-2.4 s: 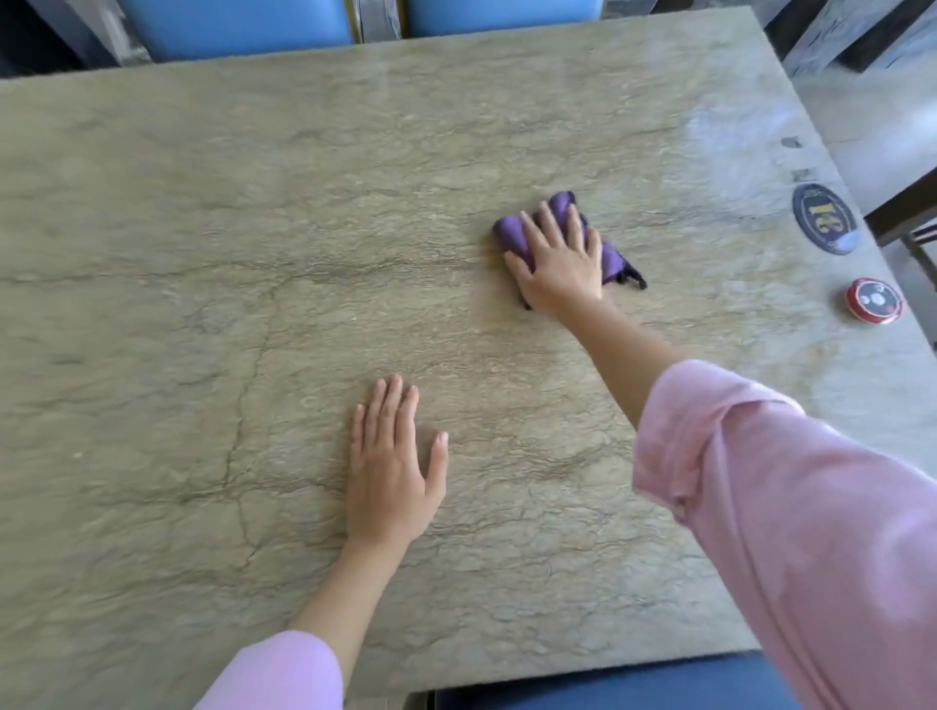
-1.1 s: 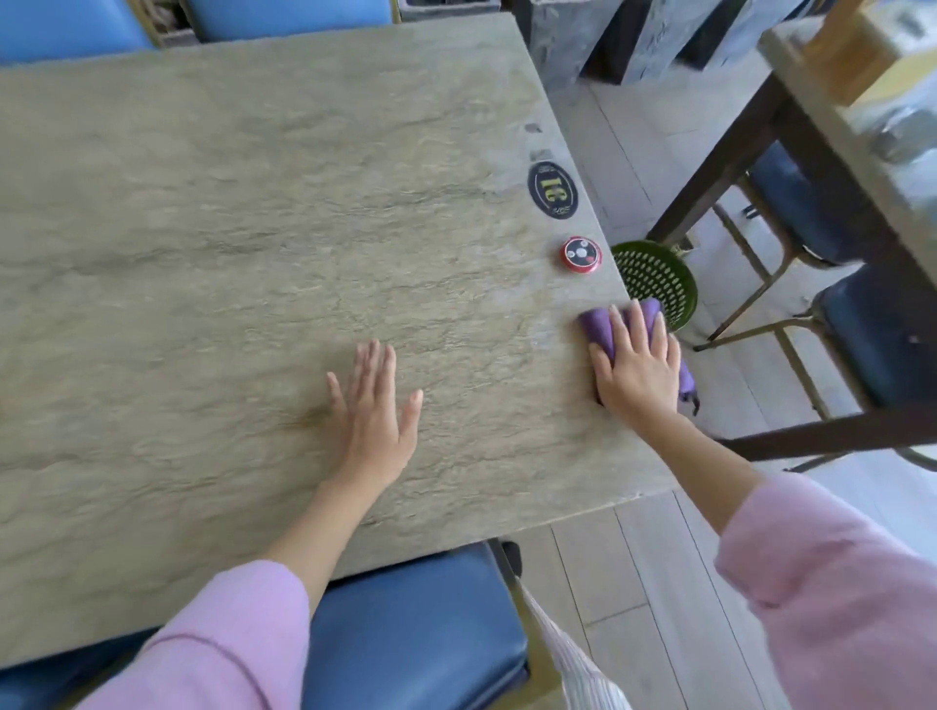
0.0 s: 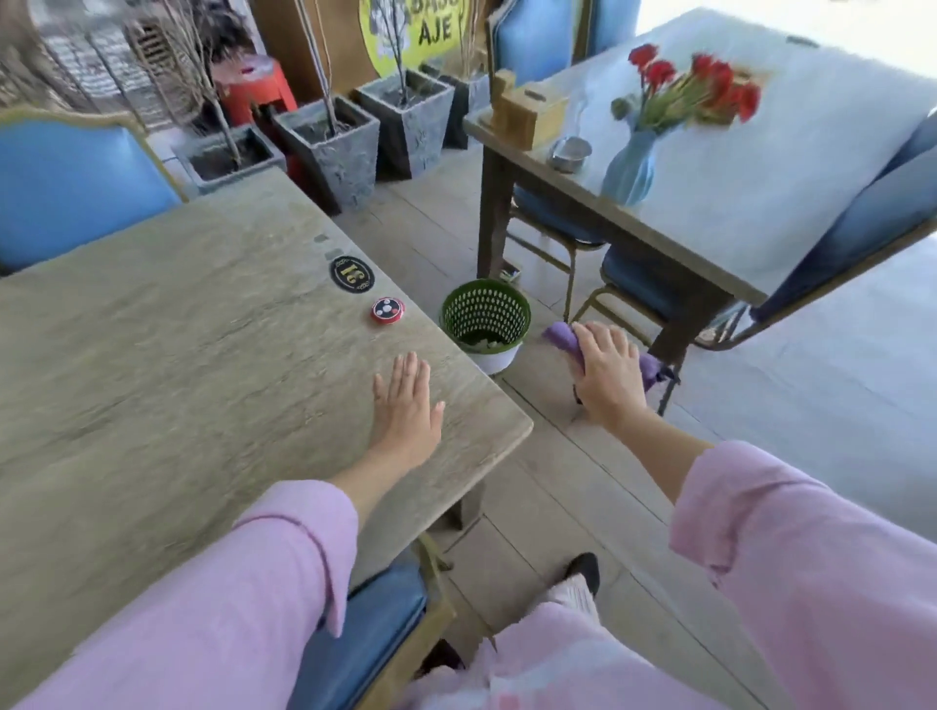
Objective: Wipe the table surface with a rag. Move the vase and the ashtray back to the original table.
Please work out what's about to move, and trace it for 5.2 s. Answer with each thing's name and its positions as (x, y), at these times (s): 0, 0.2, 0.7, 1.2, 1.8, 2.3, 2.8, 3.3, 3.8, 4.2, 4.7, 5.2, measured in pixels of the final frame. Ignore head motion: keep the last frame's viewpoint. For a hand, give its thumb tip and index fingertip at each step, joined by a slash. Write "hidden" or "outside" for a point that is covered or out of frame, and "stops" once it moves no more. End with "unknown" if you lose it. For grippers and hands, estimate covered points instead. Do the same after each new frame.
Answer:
purple rag: (603, 356) (669, 313) (822, 234) (756, 224) (737, 232) (737, 232) (737, 232) (737, 232) (737, 232) hidden hidden hidden
blue vase with red flowers: (632, 165) (632, 165) (632, 165) (632, 165) (632, 165) (636, 165) (654, 147) (642, 175) (519, 257) (320, 394) (137, 487) (50, 436)
round metal ashtray: (571, 154) (571, 154) (571, 154) (571, 154) (571, 154) (570, 150) (589, 131) (549, 183) (397, 336) (115, 589) outside outside
left hand: (438, 396)/(421, 355) (516, 334)/(500, 289) (654, 244)/(641, 205) (609, 200)/(598, 170) (579, 165)/(547, 141) (588, 162)/(553, 134) (608, 144)/(564, 119) (575, 198)/(508, 174) (439, 340)/(334, 348) (201, 561)/outside (9, 653)/outside outside
right hand: (571, 355)/(575, 328) (633, 323)/(639, 292) (786, 262)/(780, 227) (733, 241)/(720, 223) (636, 178)/(670, 158) (616, 173)/(642, 154) (636, 165)/(659, 140) (622, 203)/(640, 177) (504, 299)/(500, 241) (305, 437)/(307, 347) (133, 523)/(152, 426) (58, 468)/(88, 394)

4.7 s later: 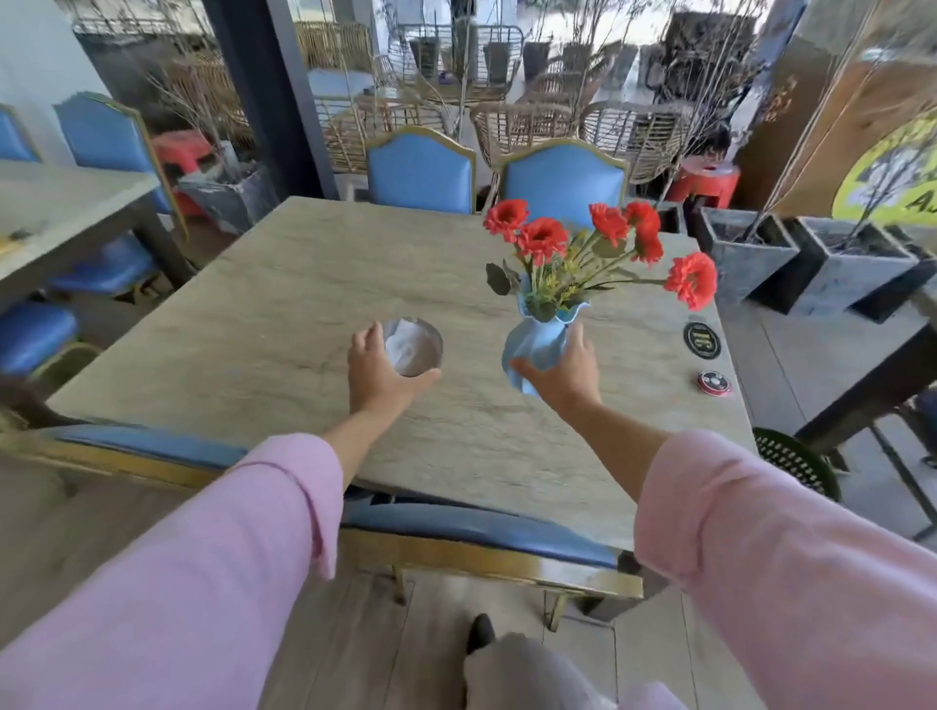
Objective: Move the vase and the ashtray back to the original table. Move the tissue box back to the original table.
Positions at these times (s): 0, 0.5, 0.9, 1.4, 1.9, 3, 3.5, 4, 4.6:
blue vase with red flowers: (539, 347) (498, 306) (493, 297) (491, 293) stops
round metal ashtray: (411, 348) (410, 314) (422, 299) stops
left hand: (441, 370)/(375, 325) (429, 328)/(387, 299) (438, 310)/(404, 289) (441, 311)/(394, 278) (441, 361)/(404, 313) outside outside outside outside
right hand: (515, 363)/(557, 327) (478, 318)/(515, 294) (475, 307)/(512, 287) (474, 309)/(519, 282) (519, 362)/(557, 323) outside outside outside outside

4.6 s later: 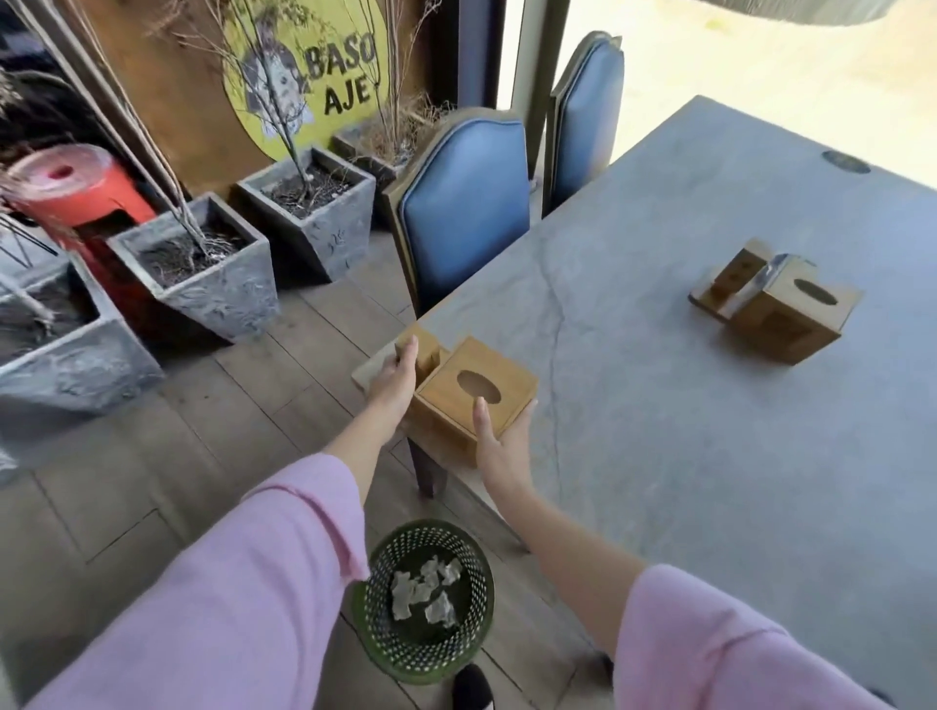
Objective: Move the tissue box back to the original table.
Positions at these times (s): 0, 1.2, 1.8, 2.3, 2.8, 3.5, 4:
wooden tissue box: (468, 398) outside hidden hidden hidden hidden hidden
left hand: (409, 335)/(401, 349) outside unknown
right hand: (479, 399)/(537, 397) outside unknown

